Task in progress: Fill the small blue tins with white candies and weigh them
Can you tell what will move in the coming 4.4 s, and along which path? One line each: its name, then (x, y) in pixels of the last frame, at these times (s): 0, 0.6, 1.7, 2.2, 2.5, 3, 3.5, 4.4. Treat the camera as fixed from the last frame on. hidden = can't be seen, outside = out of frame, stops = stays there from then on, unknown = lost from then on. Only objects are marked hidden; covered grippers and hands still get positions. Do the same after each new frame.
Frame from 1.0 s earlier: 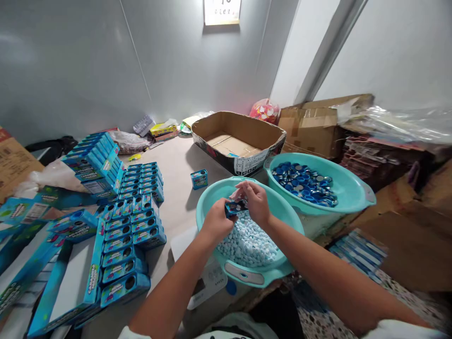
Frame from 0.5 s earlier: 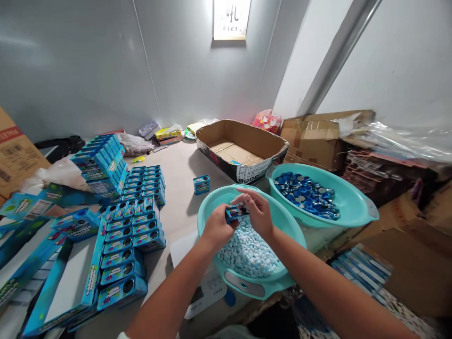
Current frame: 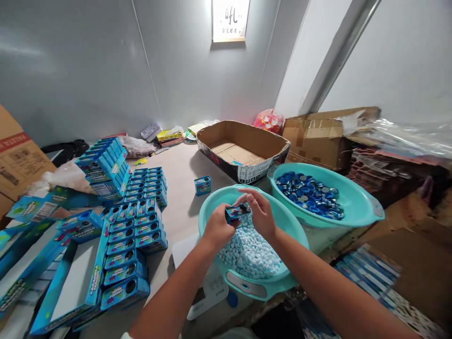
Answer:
small blue candy tin: (237, 212) (232, 210) hidden hidden hidden (227, 203) (181, 216) (181, 249)

